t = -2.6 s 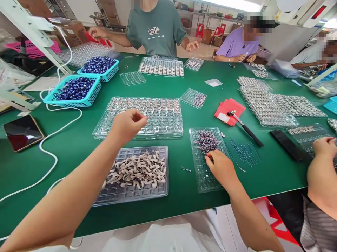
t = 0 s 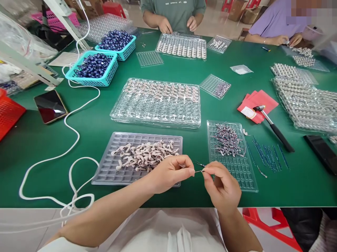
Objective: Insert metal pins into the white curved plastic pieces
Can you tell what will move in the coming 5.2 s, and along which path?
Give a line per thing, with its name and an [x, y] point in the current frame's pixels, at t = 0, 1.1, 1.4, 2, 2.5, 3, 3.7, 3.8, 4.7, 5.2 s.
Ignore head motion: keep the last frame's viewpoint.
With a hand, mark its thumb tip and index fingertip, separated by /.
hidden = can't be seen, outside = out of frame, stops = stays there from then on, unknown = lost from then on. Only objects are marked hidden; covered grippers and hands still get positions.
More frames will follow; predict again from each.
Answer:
white curved plastic piece: hidden [186, 161] [188, 163] [190, 164] [193, 164] [192, 164] [193, 166] [193, 166] [196, 165] [196, 166]
thin wired metal pin: [200, 172] [204, 169] [202, 167] [200, 165] [198, 165] [196, 165] [195, 166] [195, 166] hidden hidden
left hand: [195, 172]/[190, 177] [193, 162]/[198, 160] [193, 165]/[197, 161] [193, 166]/[198, 162] [193, 166]/[200, 159] [192, 165]/[199, 158] [192, 164]/[199, 158] [192, 165]/[201, 156] [196, 168]/[199, 164] [195, 168]/[200, 166]
right hand: [206, 174]/[205, 174] [211, 172]/[211, 171] [209, 171]/[208, 171] [207, 170]/[206, 170] [203, 169]/[201, 168] [201, 169]/[198, 168] [199, 170]/[195, 166] [198, 170]/[194, 167] [204, 171]/[202, 168] [204, 173]/[201, 169]

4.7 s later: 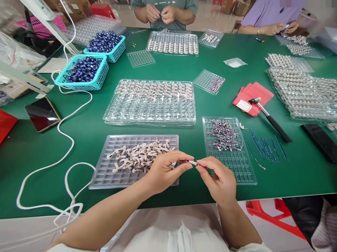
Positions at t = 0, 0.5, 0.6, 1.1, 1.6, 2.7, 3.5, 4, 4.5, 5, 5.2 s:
white curved plastic piece: [192, 162] [191, 163] [192, 163] [192, 163] [191, 164] [191, 164] [192, 166] [192, 165] [149, 155] [133, 90] [142, 93]
left hand: [191, 165]/[194, 162] [190, 165]/[195, 163] [190, 165]/[195, 163] [190, 166]/[194, 163] [190, 167]/[195, 165] [189, 166]/[196, 163] [190, 168]/[196, 165] [190, 167]/[196, 164] [151, 155]/[152, 153] [136, 95]/[134, 92] [144, 93]/[141, 89]
right hand: [200, 168]/[197, 165] [200, 169]/[196, 166] [200, 170]/[197, 166] [200, 170]/[196, 165] [200, 170]/[196, 166] [199, 169]/[194, 165] [199, 171]/[195, 166] [199, 170]/[195, 164] [201, 168]/[198, 163] [204, 175]/[200, 169] [219, 176]/[216, 170]

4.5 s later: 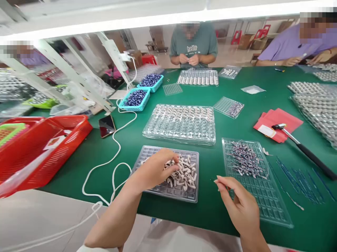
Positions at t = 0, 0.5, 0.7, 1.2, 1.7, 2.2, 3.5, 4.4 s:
white curved plastic piece: [176, 165] [167, 113] [172, 115] hidden hidden hidden hidden hidden
white curved plastic piece: hidden hidden hidden hidden [186, 115] [203, 177] hidden hidden
thin wired metal pin: hidden hidden hidden hidden hidden [254, 184] [214, 183] [217, 186]
left hand: [178, 165]/[179, 164] [169, 117]/[167, 114] [173, 115]/[172, 112] [174, 116]/[172, 114] [184, 116]/[183, 118] [202, 173]/[209, 174] [213, 181]/[208, 186] [213, 183]/[206, 187]
right hand: [222, 186]/[218, 180] [225, 193]/[221, 186] [240, 198]/[237, 190] [277, 192]/[271, 187] [269, 179]/[263, 177] [261, 189]/[258, 189] [219, 187]/[216, 186] [224, 188]/[222, 189]

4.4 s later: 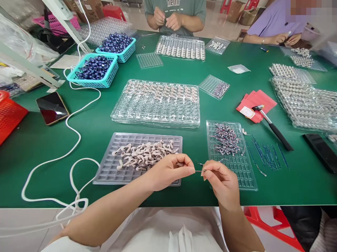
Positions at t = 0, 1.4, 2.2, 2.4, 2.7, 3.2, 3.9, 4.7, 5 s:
white curved plastic piece: hidden [190, 163] [195, 164] [195, 164] [195, 164] [196, 164] [198, 165] [198, 166] [196, 163]
thin wired metal pin: [200, 172] [200, 163] [198, 164] [197, 165] [197, 165] hidden hidden hidden hidden
left hand: [196, 170]/[189, 174] [195, 165]/[197, 161] [191, 164]/[199, 161] [190, 164]/[198, 161] [189, 164]/[198, 160] [194, 167]/[197, 164] [194, 166]/[199, 166] [194, 167]/[198, 166] [193, 165]/[195, 161]
right hand: [206, 172]/[204, 173] [207, 168]/[206, 168] [203, 168]/[201, 170] [202, 168]/[200, 171] [200, 168]/[197, 169] [203, 168]/[200, 168] [203, 170]/[200, 168] [202, 171]/[200, 168] [203, 170]/[200, 163]

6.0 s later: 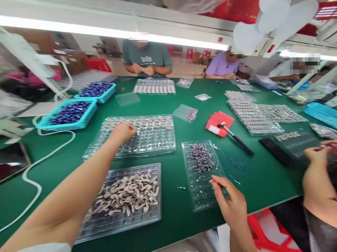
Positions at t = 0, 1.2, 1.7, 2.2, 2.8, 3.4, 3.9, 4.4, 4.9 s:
white curved plastic piece: hidden hidden hidden hidden hidden hidden [156, 186] [162, 187] [165, 186]
thin wired metal pin: hidden [218, 169] [172, 192] [171, 193] [171, 196] [174, 195] [155, 221] [167, 203] [176, 187]
left hand: [138, 132]/[134, 134] [161, 186]/[165, 185] [167, 192]/[169, 195] [168, 191]/[167, 198] [166, 192]/[163, 200] [162, 189]/[158, 195] [160, 186]/[166, 177] [165, 186]/[173, 184] [165, 187]/[172, 185]
right hand: [216, 185]/[214, 180] [220, 172]/[219, 173] [177, 196]/[174, 198] [176, 196]/[172, 197] [177, 198]/[175, 199] [181, 196]/[179, 199] [166, 216]/[161, 218] [176, 203]/[173, 204] [182, 190]/[182, 192]

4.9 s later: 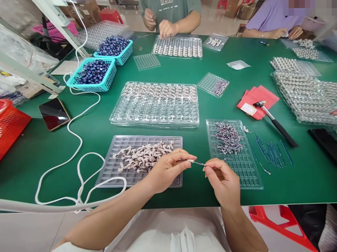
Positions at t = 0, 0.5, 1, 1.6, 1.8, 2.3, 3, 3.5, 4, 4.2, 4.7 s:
white curved plastic piece: [191, 161] [191, 161] [191, 160] [191, 161] [191, 161] [192, 161] [195, 163] [195, 166] [196, 167] stops
left hand: [191, 162]/[198, 161] [191, 164]/[197, 161] [190, 162]/[192, 161] [192, 163]/[193, 161] [192, 163]/[193, 161] [190, 163]/[193, 161] [192, 165]/[195, 162] [192, 167]/[197, 165] [194, 167]/[199, 166] stops
right hand: [207, 167]/[206, 170] [206, 168]/[205, 170] [208, 167]/[208, 169] [206, 167]/[206, 168] [207, 167]/[205, 169] [207, 168]/[205, 168] [205, 168]/[201, 167] [202, 169]/[198, 170] [201, 171]/[198, 167] [201, 171]/[199, 167] [202, 173]/[198, 172]

